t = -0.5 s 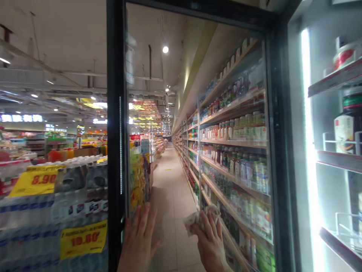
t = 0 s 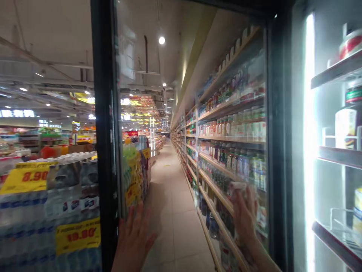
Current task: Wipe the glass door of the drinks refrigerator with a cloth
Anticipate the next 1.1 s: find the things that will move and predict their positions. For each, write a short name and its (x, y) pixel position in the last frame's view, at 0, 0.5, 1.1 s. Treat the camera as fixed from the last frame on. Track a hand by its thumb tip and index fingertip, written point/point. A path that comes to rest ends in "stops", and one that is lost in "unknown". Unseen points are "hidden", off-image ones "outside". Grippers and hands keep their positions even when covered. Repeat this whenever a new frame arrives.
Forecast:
light gray cleaning cloth: (242, 196) (238, 150) (143, 241)
left hand: (150, 228)/(150, 212) (150, 232)/(151, 210) (118, 237)/(130, 219)
right hand: (236, 204)/(235, 190) (225, 166)/(227, 156) (148, 239)/(135, 235)

